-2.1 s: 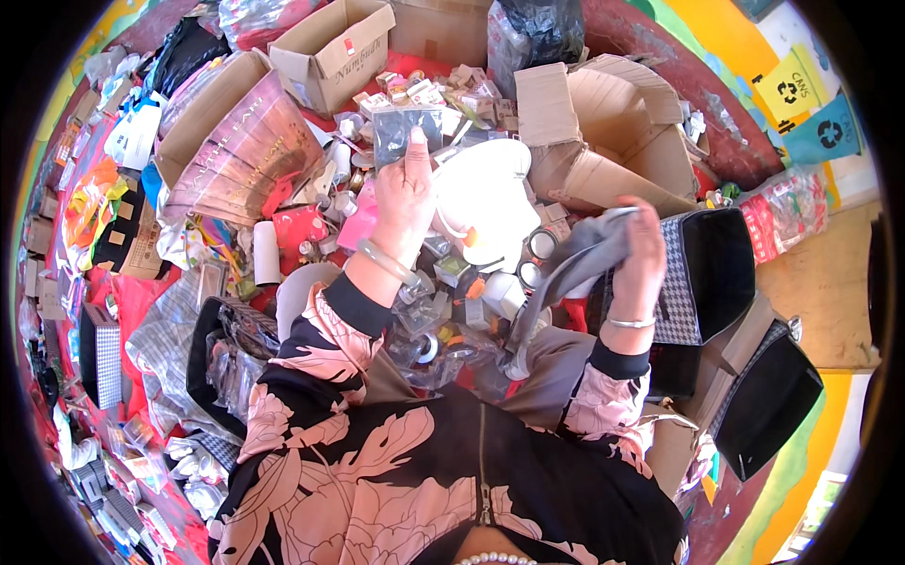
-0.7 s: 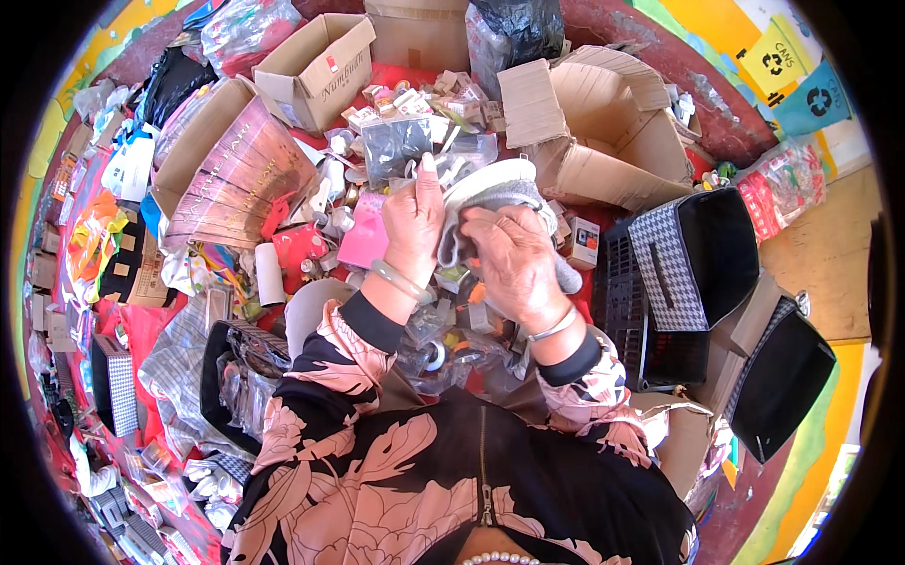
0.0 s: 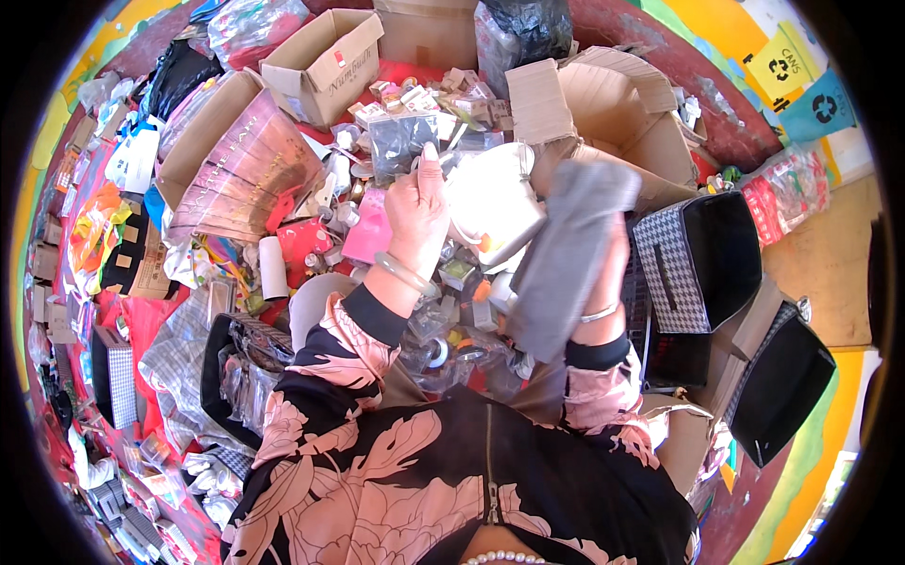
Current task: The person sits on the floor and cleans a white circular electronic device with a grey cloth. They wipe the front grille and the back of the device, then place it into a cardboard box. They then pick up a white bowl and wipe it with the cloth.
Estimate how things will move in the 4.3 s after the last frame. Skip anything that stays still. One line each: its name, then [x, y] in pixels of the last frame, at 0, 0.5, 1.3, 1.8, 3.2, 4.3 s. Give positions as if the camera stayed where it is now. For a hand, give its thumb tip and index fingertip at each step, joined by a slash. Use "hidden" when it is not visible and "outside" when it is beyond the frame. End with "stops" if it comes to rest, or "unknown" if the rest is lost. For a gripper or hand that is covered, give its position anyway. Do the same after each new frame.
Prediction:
white round electronic device: [492, 201] [489, 199] [502, 215] [499, 216] [527, 144] [477, 202]
grey cloth: [568, 254] [515, 232] [523, 263] [535, 251] [511, 267] [539, 183]
left hand: [430, 150]/[439, 194] [446, 169]/[449, 200] [446, 161]/[449, 191] [446, 152]/[451, 190] [487, 170]/[499, 159] [424, 156]/[454, 153]
right hand: [596, 215]/[582, 194] [534, 197]/[551, 177] [553, 205]/[542, 194] [567, 202]/[564, 179] [551, 205]/[525, 204] [553, 220]/[546, 170]

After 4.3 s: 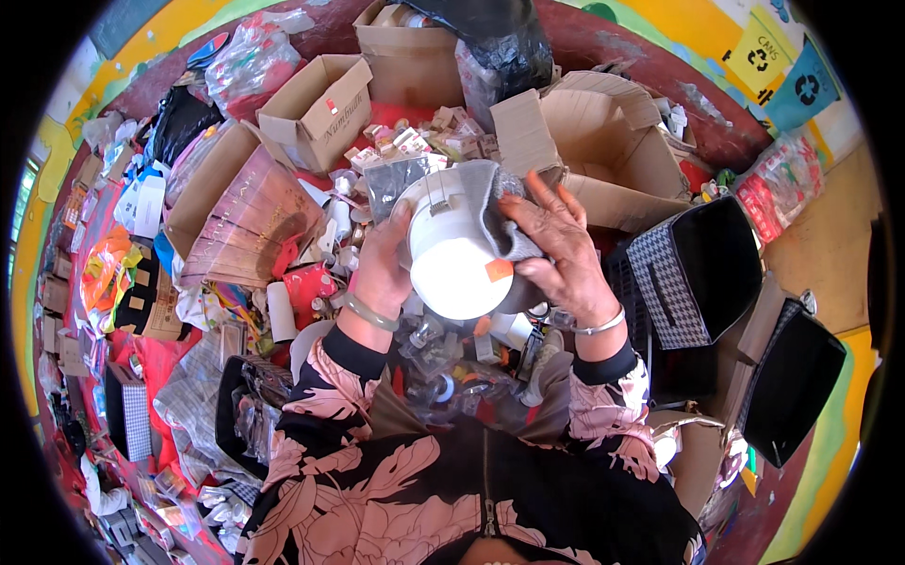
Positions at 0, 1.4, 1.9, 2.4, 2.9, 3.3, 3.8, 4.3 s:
white round electronic device: [458, 246] [466, 266] [465, 276] [471, 294] [451, 245] [466, 280] [460, 259] [425, 236]
grey cloth: [506, 226] [541, 243] [526, 249] [507, 260] [521, 257] [529, 252] [531, 258] [622, 246]
left hand: [404, 208]/[433, 201] [408, 225]/[431, 225] [434, 239]/[441, 245] [463, 264]/[460, 267] [385, 211]/[417, 202] [427, 236]/[438, 240] [413, 223]/[432, 227] [349, 205]/[381, 192]
right hand: [521, 261]/[514, 213] [539, 260]/[556, 234] [524, 258]/[520, 238] [512, 265]/[505, 249] [520, 262]/[515, 234] [524, 262]/[516, 242] [528, 251]/[528, 244] [676, 219]/[648, 199]

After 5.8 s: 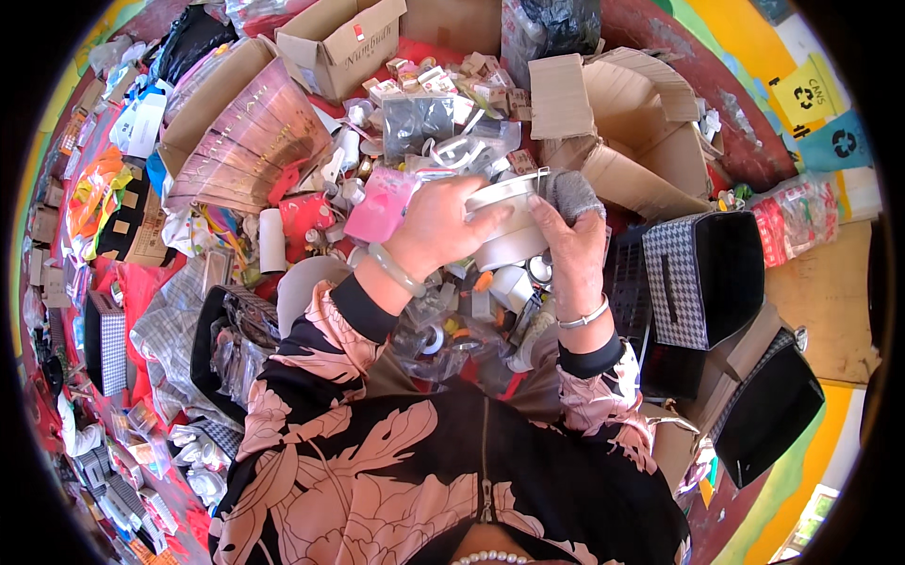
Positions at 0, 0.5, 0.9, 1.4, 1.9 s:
white round electronic device: [509, 222] [508, 196] [518, 175] [502, 151] [491, 147]
grey cloth: [573, 196] [579, 200] [553, 202] [540, 187] [653, 205]
left hand: [500, 204]/[491, 194] [493, 192]/[498, 188] [518, 223]/[518, 213] [509, 213]/[505, 192] [455, 143]/[464, 135]
right hand: [536, 196]/[543, 187] [546, 208]/[556, 181] [499, 199]/[508, 206] [486, 186]/[488, 216] [738, 234]/[712, 188]

